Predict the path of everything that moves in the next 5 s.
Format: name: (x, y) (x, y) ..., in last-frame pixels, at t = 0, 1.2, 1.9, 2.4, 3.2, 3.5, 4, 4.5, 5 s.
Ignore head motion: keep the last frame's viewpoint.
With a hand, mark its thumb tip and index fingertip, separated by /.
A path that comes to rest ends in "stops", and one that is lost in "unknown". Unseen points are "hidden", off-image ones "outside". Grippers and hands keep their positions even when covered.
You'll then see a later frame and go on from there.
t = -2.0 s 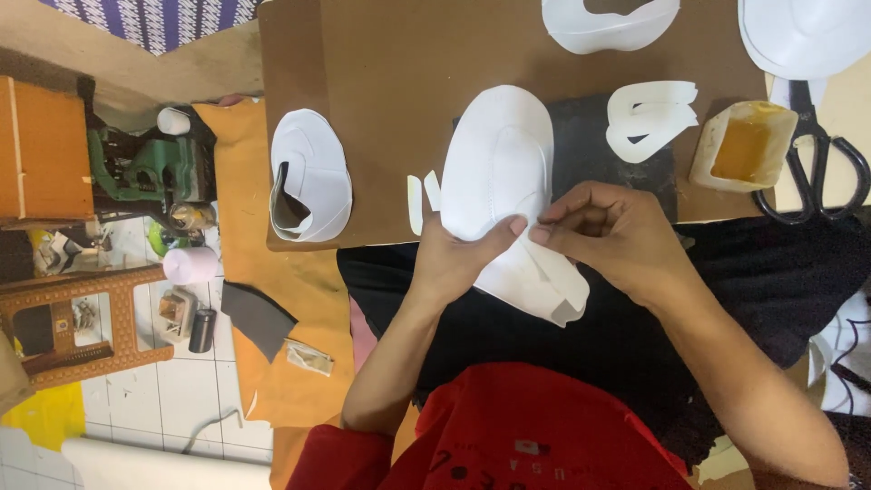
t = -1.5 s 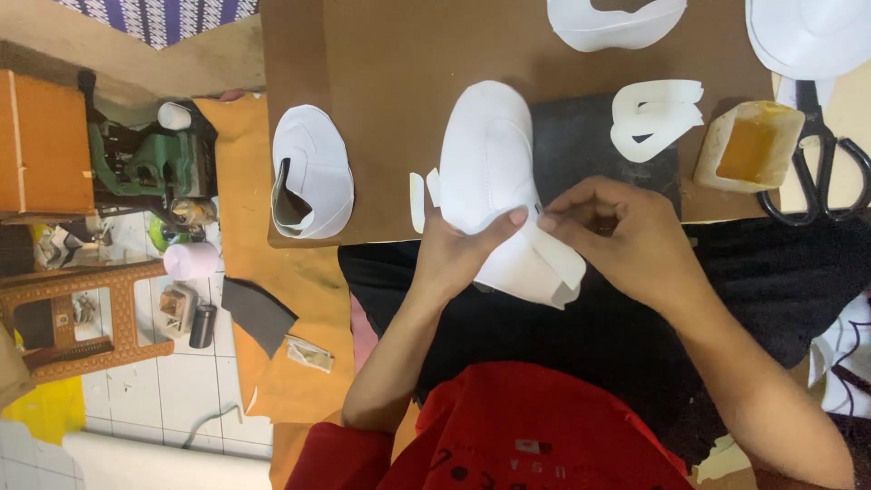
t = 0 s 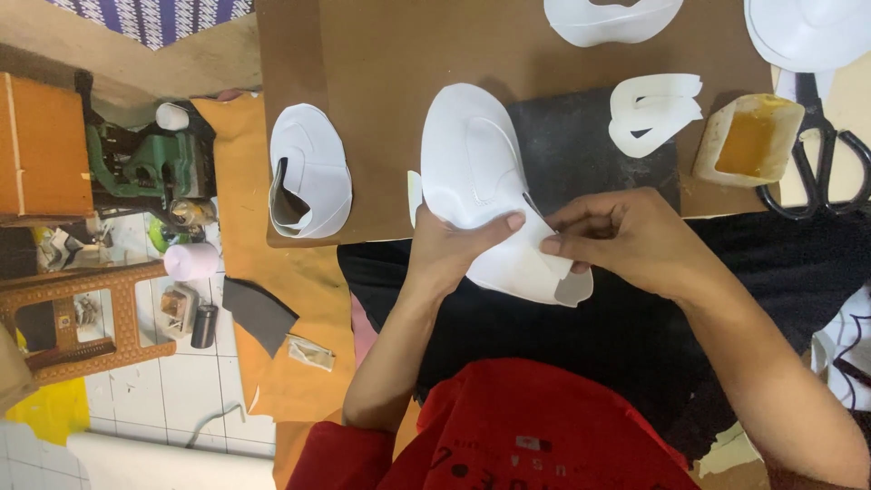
white shoe upper: (490, 197) (489, 205) (506, 205) (509, 187) (525, 185) (542, 190) (541, 212) (540, 224) (549, 221)
left hand: (520, 223)/(472, 171) (492, 207)/(502, 193) (358, 202)/(470, 182) (505, 252)/(516, 197) (528, 216)/(468, 179) (521, 222)/(512, 195) (529, 232)/(515, 233) (500, 199)/(505, 212) (538, 240)/(529, 224)
right hand: (547, 249)/(543, 232) (521, 232)/(518, 231) (524, 267)/(540, 258) (572, 202)/(559, 184) (525, 229)/(554, 187) (535, 232)/(561, 187) (526, 254)/(550, 220) (525, 254)/(545, 239) (525, 243)/(556, 247)

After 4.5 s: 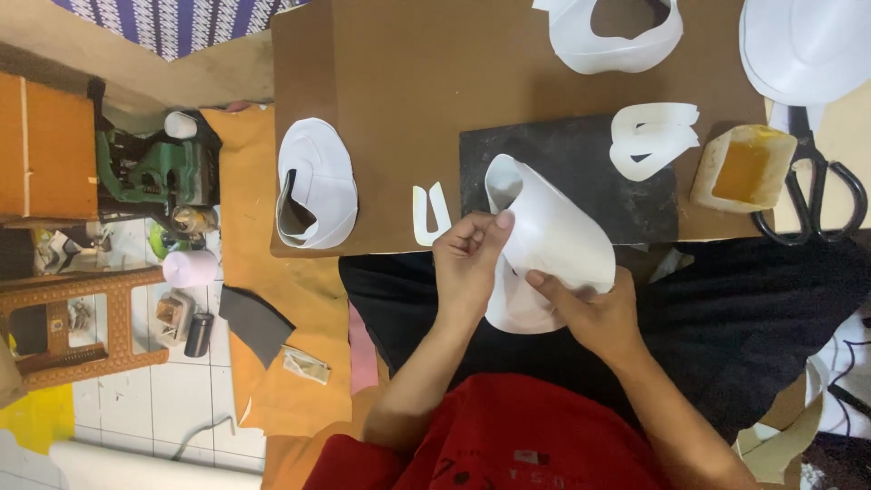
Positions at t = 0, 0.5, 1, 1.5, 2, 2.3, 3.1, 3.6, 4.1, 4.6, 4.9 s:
white shoe upper: (544, 242) (553, 240) (551, 232) (547, 254) (543, 234) (521, 248) (538, 214) (472, 224) (437, 213) (297, 196) (319, 184)
left hand: (506, 218)/(510, 230) (543, 258)/(533, 242) (523, 244)/(519, 245) (512, 225)/(512, 253) (496, 247)/(507, 232) (530, 293)/(513, 216) (419, 266)/(465, 223) (442, 215)/(441, 188) (391, 234)/(406, 210) (259, 211)/(263, 209) (282, 201)/(274, 203)
right hand: (529, 271)/(549, 258) (529, 261)/(560, 265) (536, 291)/(554, 256) (532, 277)/(551, 254) (569, 222)/(593, 195) (591, 223)/(650, 172) (657, 222)/(648, 229) (608, 303)/(617, 326) (468, 183)/(471, 186) (327, 174)/(333, 160) (342, 162)/(348, 146)

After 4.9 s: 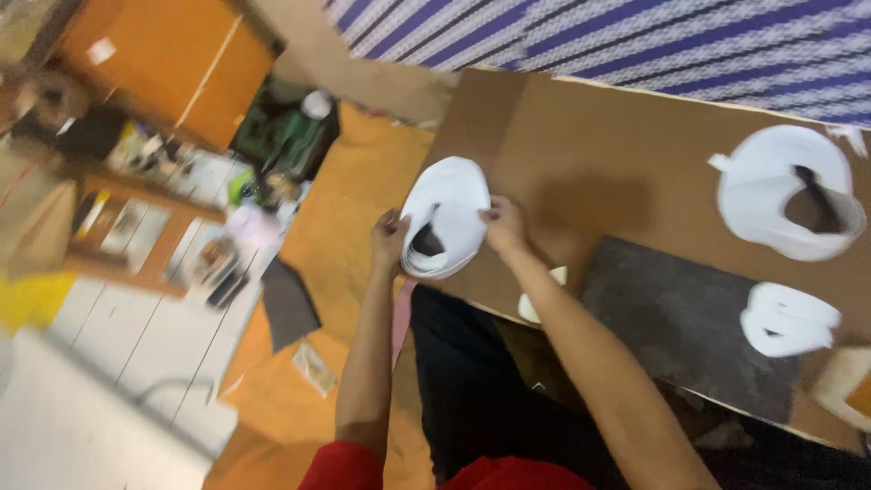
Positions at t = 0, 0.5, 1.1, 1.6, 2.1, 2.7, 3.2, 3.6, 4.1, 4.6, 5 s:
white shoe upper: (787, 193) (787, 193) (674, 257) (689, 291) (714, 299) (666, 305) (699, 308) (797, 346) (830, 399) (839, 411) (835, 412)
white U-shaped strip: (539, 297) (539, 297) (542, 286) (533, 274) (661, 368) (718, 434) (732, 434) (711, 432) (704, 453) (713, 458) (712, 462)
left hand: (409, 215)/(395, 212) (416, 271)/(407, 262) (553, 289)/(528, 276) (549, 285)/(535, 277) (696, 385)/(723, 382) (693, 279)/(643, 241) (752, 286)/(713, 271) (861, 349)/(787, 336) (850, 405)/(763, 410) (870, 425)/(777, 423) (852, 432)/(780, 424)
right hand: (477, 207)/(487, 195) (704, 220)/(746, 214) (663, 301)/(665, 297) (641, 351)/(657, 331) (715, 370)/(686, 348) (779, 433)/(763, 427) (775, 425)/(777, 418) (774, 428)/(760, 417) (761, 451)/(755, 450) (765, 458)/(769, 465) (763, 457)/(767, 472)

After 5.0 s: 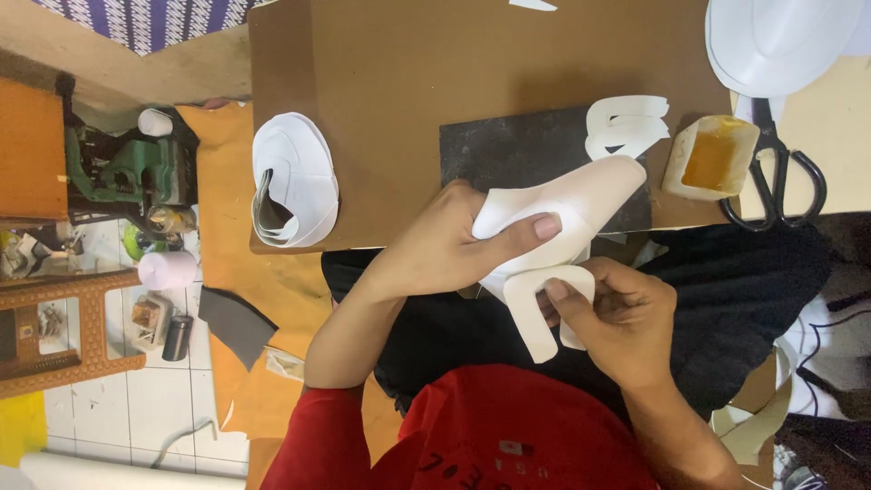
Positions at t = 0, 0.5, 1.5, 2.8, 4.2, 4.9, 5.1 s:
white shoe upper: (553, 218) (537, 218) (537, 200) (520, 209) (504, 246) (500, 256) (507, 266)
white U-shaped strip: (546, 302) (543, 287) (568, 262) (562, 253) (539, 268) (532, 276) hidden
left hand: (540, 234)/(531, 250) (528, 264)/(522, 230) (514, 260)/(465, 260) (503, 265)/(489, 239) (498, 302)/(498, 251) (492, 304)/(494, 248) (504, 305)/(503, 244)
right hand: (550, 282)/(554, 294) (547, 274)/(550, 278) (554, 268)/(549, 244) (542, 258)/(560, 248) (548, 267)/(570, 275) (543, 267)/(555, 222) (529, 262)/(542, 255)

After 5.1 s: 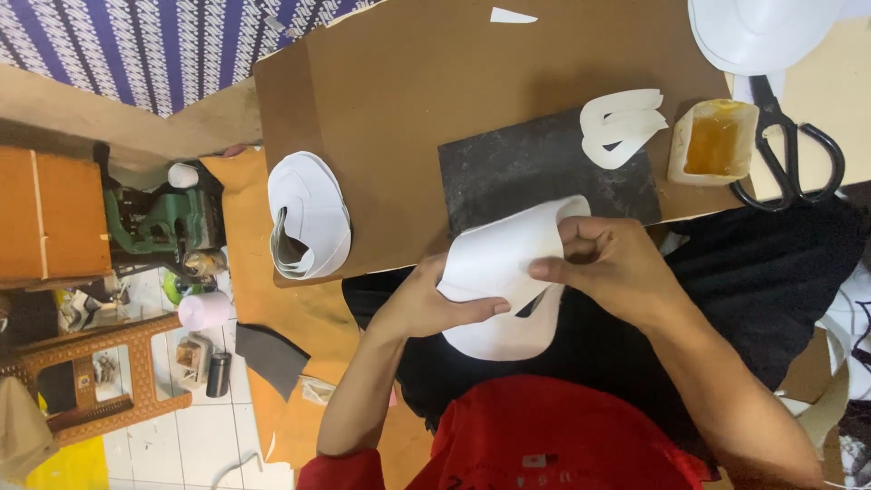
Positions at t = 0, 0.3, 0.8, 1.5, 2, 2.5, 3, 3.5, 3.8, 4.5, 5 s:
white shoe upper: (509, 275) (510, 267) (518, 245) (504, 173) (531, 222) (513, 203) (467, 192) (476, 208) (468, 204) (483, 201) (492, 215)
white U-shaped strip: hidden hidden hidden (540, 222) (519, 286) (523, 253) (519, 216) (524, 229) (528, 237) (535, 256) (530, 256)
left hand: (509, 314)/(504, 254) (513, 293)/(482, 216) (536, 266)/(504, 264) (485, 221)/(450, 195) (511, 233)/(514, 212) (477, 211)/(484, 199) (495, 227)/(488, 210) (476, 215)/(485, 197) (475, 234)/(481, 208) (490, 208)/(476, 224) (500, 214)/(481, 208)
right hand: (529, 269)/(542, 260) (542, 249)/(539, 242) (524, 272)/(536, 215) (579, 176)/(568, 172) (539, 275)/(560, 167) (527, 187)/(568, 126) (509, 226)/(503, 201) (516, 231)/(502, 214) (514, 244)/(507, 234) (517, 231)/(518, 219) (509, 226)/(512, 216)

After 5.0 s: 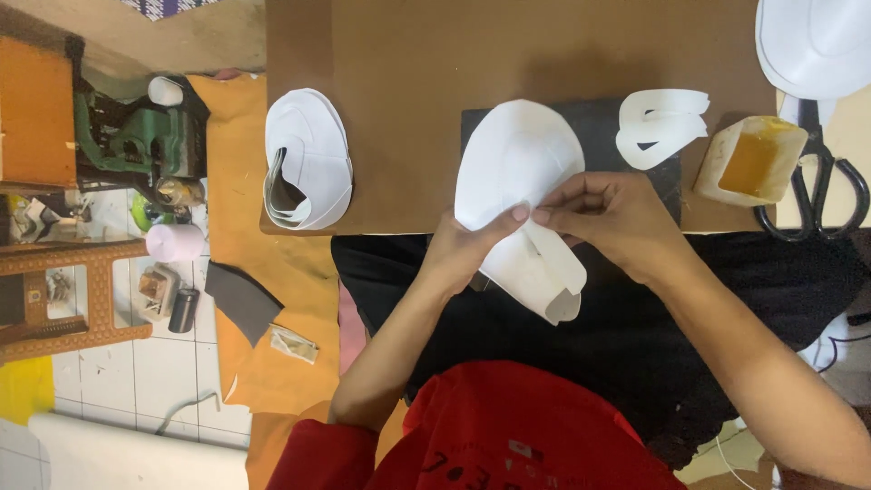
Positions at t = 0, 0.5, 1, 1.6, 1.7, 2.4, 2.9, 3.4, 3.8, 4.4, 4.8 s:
white shoe upper: (521, 201) (495, 190) (461, 169) (495, 184) (499, 185) (508, 195) (498, 190) (501, 181) (507, 169) (513, 171) (533, 216)
white U-shaped strip: (554, 252) (549, 228) (531, 213) (551, 237) (550, 239) (542, 246) (533, 240) (541, 230) hidden hidden hidden
left hand: (538, 203)/(508, 191) (514, 204)/(499, 234) (497, 186)/(485, 216) (520, 205)/(494, 236) (511, 208)/(488, 239) (519, 198)/(498, 194) (522, 220)/(481, 179) (529, 202)/(474, 169) (527, 200)/(500, 171) (528, 215)/(521, 204) (511, 221)/(510, 191)
right hand: (538, 217)/(541, 206) (533, 267)/(556, 197) (546, 263)/(556, 207) (558, 220)/(550, 201) (551, 225)/(543, 210) (548, 238)/(547, 223) (552, 249)/(549, 226) (554, 252)/(546, 253) (534, 231)/(540, 244) (529, 226)/(541, 237) (547, 233)/(545, 192)

